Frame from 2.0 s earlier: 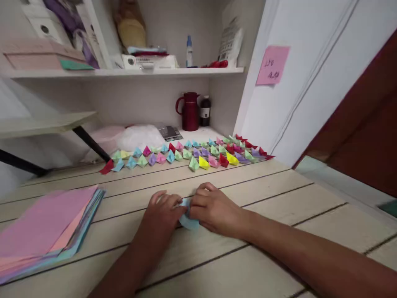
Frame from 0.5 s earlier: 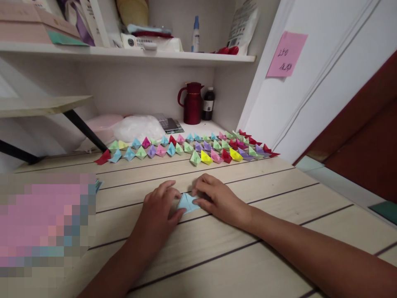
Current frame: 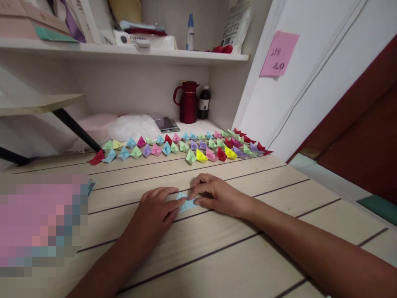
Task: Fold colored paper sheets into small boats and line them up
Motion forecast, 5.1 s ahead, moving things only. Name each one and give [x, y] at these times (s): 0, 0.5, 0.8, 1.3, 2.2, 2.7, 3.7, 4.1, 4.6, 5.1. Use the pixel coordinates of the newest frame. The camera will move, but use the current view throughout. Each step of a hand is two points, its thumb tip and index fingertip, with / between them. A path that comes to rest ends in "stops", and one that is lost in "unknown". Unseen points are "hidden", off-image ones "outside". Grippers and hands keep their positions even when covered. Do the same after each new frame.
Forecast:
light blue folded paper: [187, 201] [183, 201] [186, 204] [176, 206] [174, 205] [184, 174] [168, 198] [175, 201] [173, 199] [169, 194]
left hand: [176, 208]/[189, 202] [174, 210]/[189, 203] [173, 212]/[186, 203] [174, 216]/[181, 203] [170, 198]/[175, 202] [162, 191]/[162, 193] [160, 204]/[168, 189] [168, 207]/[176, 190] [167, 207]/[173, 191] [166, 202]/[172, 192]
right hand: [199, 203]/[188, 200] [190, 210]/[194, 211] [195, 213]/[185, 202] [188, 215]/[183, 208] [178, 199]/[181, 203] [183, 175]/[190, 178] [180, 200]/[174, 197] [178, 202]/[175, 198] [181, 198]/[174, 199] [179, 196]/[177, 180]

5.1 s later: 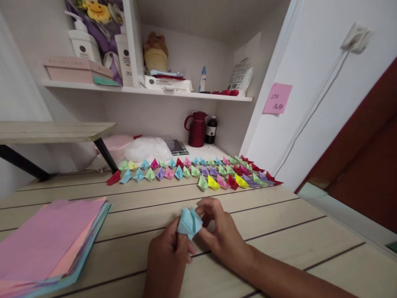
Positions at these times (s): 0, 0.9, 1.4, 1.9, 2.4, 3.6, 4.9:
light blue folded paper: [189, 223] [188, 228] [191, 222] [192, 229] [185, 223] [185, 226] [192, 231]
left hand: [186, 231]/[190, 220] [187, 238]/[194, 246] [196, 233]/[196, 220] [191, 221]/[189, 216] [183, 216]/[183, 216] [186, 217]/[181, 216] [193, 225]/[194, 228]
right hand: [199, 226]/[199, 209] [198, 229]/[186, 208] [198, 218]/[193, 221] [199, 227]/[188, 228] [199, 209]/[190, 207] [193, 223]/[192, 227] [191, 227]/[201, 239]

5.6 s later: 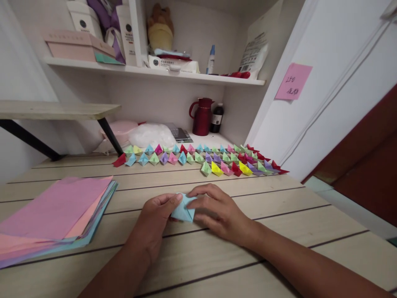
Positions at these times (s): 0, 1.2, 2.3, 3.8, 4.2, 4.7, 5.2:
light blue folded paper: [184, 209] [195, 217] [196, 222] [195, 224] [195, 220] [197, 218] [196, 218]
left hand: [184, 193]/[185, 203] [192, 207]/[189, 214] [190, 232]/[198, 223] [184, 222]/[183, 224] [179, 208]/[183, 193] [178, 231]/[193, 215] [170, 232]/[192, 216]
right hand: [198, 215]/[189, 210] [196, 207]/[197, 207] [207, 231]/[199, 222] [196, 214]/[199, 211] [198, 212]/[196, 209] [198, 209]/[199, 209] [199, 210]/[190, 201]

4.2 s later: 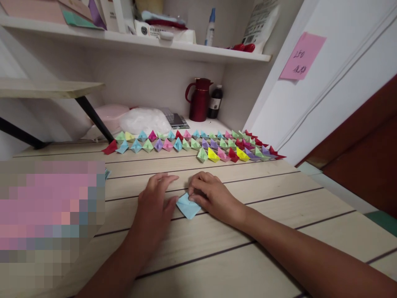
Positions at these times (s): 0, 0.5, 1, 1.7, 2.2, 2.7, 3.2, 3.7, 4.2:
light blue folded paper: [189, 206] [191, 204] [190, 203] [190, 206] [189, 207] [179, 191] [193, 195] [192, 182] [191, 193]
left hand: [172, 195]/[177, 180] [171, 217]/[188, 200] [163, 218]/[186, 202] [183, 206]/[179, 204] [183, 207]/[179, 197] [183, 193]/[185, 190] [186, 199]/[193, 195] [174, 190]/[162, 175] [179, 195]/[185, 193]
right hand: [192, 198]/[190, 195] [192, 195]/[193, 195] [193, 196]/[184, 187] [195, 198]/[189, 194] [191, 197]/[192, 197] [191, 187]/[194, 187] [203, 191]/[195, 196] [202, 178]/[202, 182] [198, 185]/[196, 195]

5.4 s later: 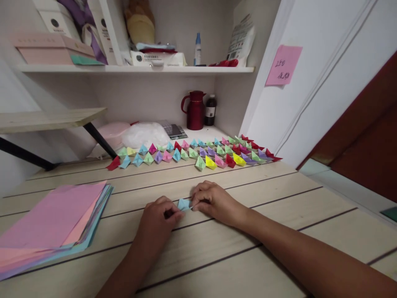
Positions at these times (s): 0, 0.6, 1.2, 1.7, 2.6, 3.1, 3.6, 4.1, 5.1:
left hand: [180, 213]/[179, 221] [174, 217]/[183, 217] [179, 205]/[180, 212] [179, 205]/[178, 211] [181, 222]/[192, 212] [178, 222]/[191, 209] [171, 223]/[185, 209] [179, 210]/[177, 201] [184, 207]/[190, 200]
right hand: [192, 208]/[191, 210] [194, 210]/[192, 211] [190, 201]/[191, 206] [187, 202]/[192, 202] [189, 201]/[187, 200] [192, 205]/[192, 204] [197, 205]/[193, 205] [192, 218]/[194, 204] [194, 199]/[191, 201]

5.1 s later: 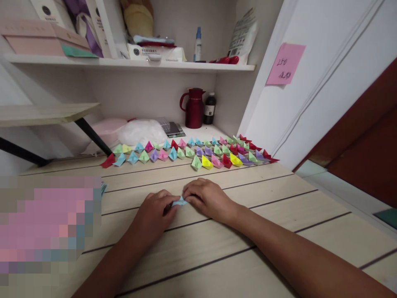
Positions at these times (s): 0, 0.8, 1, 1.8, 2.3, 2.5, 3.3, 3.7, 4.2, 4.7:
light blue folded paper: [180, 201] [178, 196] [178, 188] [183, 197] [185, 201] [185, 201] [185, 203] [185, 203] [185, 204] [183, 197]
left hand: [177, 208]/[184, 201] [181, 201]/[180, 193] [182, 195]/[182, 193] [179, 193]/[182, 202] [182, 195]/[185, 202] [182, 195]/[186, 201] [181, 196]/[188, 196] [181, 197]/[185, 202] [181, 197]/[188, 194] [180, 191]/[182, 200]
right hand: [187, 199]/[184, 201] [181, 198]/[180, 200] [179, 192]/[182, 198] [189, 183]/[184, 183] [187, 196]/[177, 189] [188, 195]/[177, 189] [190, 209]/[176, 191] [189, 208]/[175, 189] [189, 211]/[174, 189] [184, 202]/[178, 181]

